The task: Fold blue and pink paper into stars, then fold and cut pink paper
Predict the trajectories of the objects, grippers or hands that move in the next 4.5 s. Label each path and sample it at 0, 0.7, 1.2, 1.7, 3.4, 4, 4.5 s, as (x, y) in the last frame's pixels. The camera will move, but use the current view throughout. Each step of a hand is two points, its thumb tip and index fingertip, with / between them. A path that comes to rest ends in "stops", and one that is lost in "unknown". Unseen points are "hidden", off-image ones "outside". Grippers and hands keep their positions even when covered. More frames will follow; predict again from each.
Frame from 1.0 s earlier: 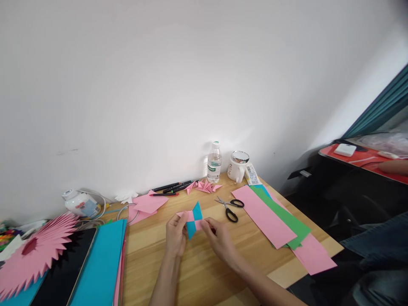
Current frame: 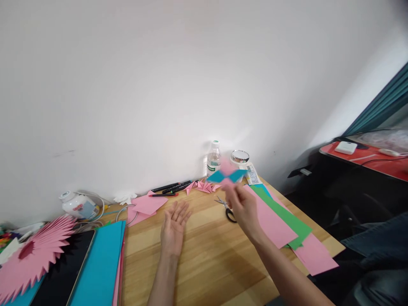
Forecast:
pink and blue paper star: (227, 176) (205, 220) (203, 210) (206, 214) hidden (50, 239) (50, 239)
left hand: (166, 209)/(177, 202) (202, 220)/(205, 224) (204, 220)/(203, 226) (205, 228)/(208, 231) unknown
right hand: (232, 188)/(237, 202) (213, 204)/(223, 220) (209, 219)/(212, 230) (218, 222)/(216, 234) (210, 236)/(216, 248) (234, 209)/(232, 209) (229, 211)/(227, 204)

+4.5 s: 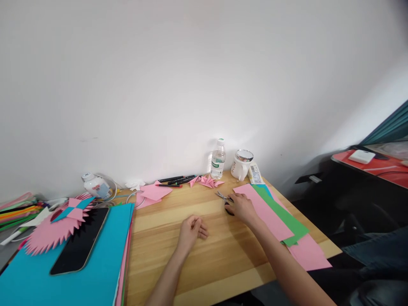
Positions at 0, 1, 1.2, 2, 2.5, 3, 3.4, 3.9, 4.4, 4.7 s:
pink and blue paper star: (75, 208) (75, 208) (75, 208) (75, 208) (80, 205) (84, 202) (123, 204) (186, 208) (190, 201) (191, 207)
left hand: (205, 218)/(203, 222) (180, 208)/(177, 205) (166, 200)/(163, 196) (222, 230)/(224, 207) (111, 190)/(92, 184) (96, 200)/(69, 199) unknown
right hand: (228, 205)/(227, 199) (207, 206)/(203, 208) (198, 217)/(194, 220) (215, 202)/(212, 196) (204, 213)/(202, 220) (202, 220)/(202, 226) (197, 218)/(196, 225) (187, 235)/(185, 211) (198, 208)/(197, 223) (198, 216)/(200, 234)

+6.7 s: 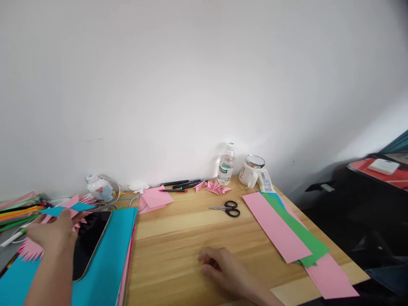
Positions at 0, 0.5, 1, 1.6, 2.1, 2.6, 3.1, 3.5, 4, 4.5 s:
large blue paper sheets: (102, 268) (102, 268) (102, 268) outside outside outside outside outside outside outside
right hand: (208, 270)/(199, 265) (220, 272)/(211, 269) (197, 273)/(190, 267) (144, 280)/(148, 282) (117, 294)/(120, 297) outside/(118, 299) (116, 297)/(119, 296) outside (98, 305)/outside outside

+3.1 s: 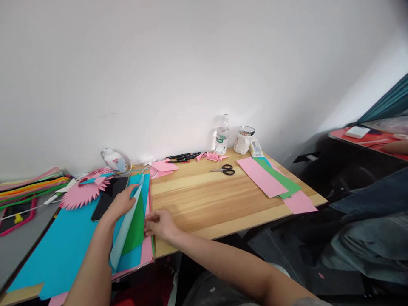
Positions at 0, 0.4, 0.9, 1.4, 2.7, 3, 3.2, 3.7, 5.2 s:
bunch of pink and blue paper strips: (267, 180) (267, 180) (267, 180) (267, 180) hidden (270, 181) (265, 181) (204, 197) (199, 186)
green paper strip: (279, 178) (279, 178) (279, 178) (279, 178) hidden (273, 163) (254, 191) (190, 197) (193, 195)
large blue paper sheets: (78, 238) (76, 239) (79, 237) (79, 237) (126, 207) stops
left hand: (132, 198)/(137, 186) (130, 199)/(136, 189) (133, 197)/(135, 189) (138, 197)/(136, 187) (216, 185)/(218, 176) (233, 191)/(232, 182) (240, 184)/(233, 173) (184, 166)/(202, 170) (181, 161)/(193, 163)
right hand: (142, 223)/(144, 222) (134, 227)/(140, 228) (131, 225)/(142, 234) (131, 225)/(130, 228) unknown

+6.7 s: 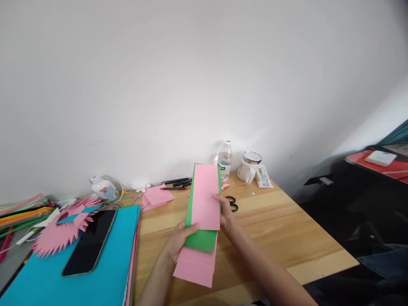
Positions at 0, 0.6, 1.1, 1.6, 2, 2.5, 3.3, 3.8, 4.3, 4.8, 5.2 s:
bunch of pink and blue paper strips: (204, 212) (205, 197) (201, 200) (202, 195) (206, 190) (211, 188) (217, 203) (216, 204) (209, 210) (202, 224) (202, 228)
green paper strip: (199, 238) (197, 215) (199, 209) (203, 209) (197, 204) (133, 197) (137, 213) (139, 221) (133, 223) (128, 225) (125, 228)
green paper strip: hidden hidden hidden hidden (210, 214) (206, 201) (173, 194) (135, 212) (128, 216) (122, 220) (113, 228)
left hand: (202, 223)/(204, 223) (174, 236)/(189, 226) (199, 230)/(188, 207) (200, 211)/(202, 206) (188, 227)/(195, 231) (125, 219)/(126, 203) (138, 217)/(130, 215) (114, 219)/(111, 211) unknown
right hand: (211, 197)/(201, 192) (214, 182)/(201, 174) (216, 173)/(201, 175) (211, 179)/(199, 183) (217, 177)/(202, 177) (223, 179)/(209, 171) (226, 185)/(221, 176) (220, 201)/(214, 187) (214, 211)/(204, 195) (207, 218)/(193, 201) (203, 222)/(191, 209)

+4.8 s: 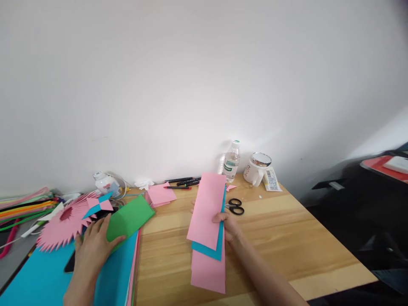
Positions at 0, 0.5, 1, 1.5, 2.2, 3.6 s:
bunch of pink and blue paper strips: (208, 228) (207, 232) (205, 233) (214, 233) (213, 239) (200, 191)
green paper strip: (124, 218) (115, 226) (107, 237) stops
left hand: (120, 231)/(108, 215) (93, 228)/(97, 221) (200, 233)/(202, 229) (187, 219)/(218, 224) (199, 233)/(226, 232) (201, 203)/(197, 202)
right hand: (213, 222)/(198, 203) (209, 226)/(197, 211) (206, 221)/(202, 206) (210, 202)/(199, 194) (217, 192)/(207, 186) (204, 194)/(204, 187)

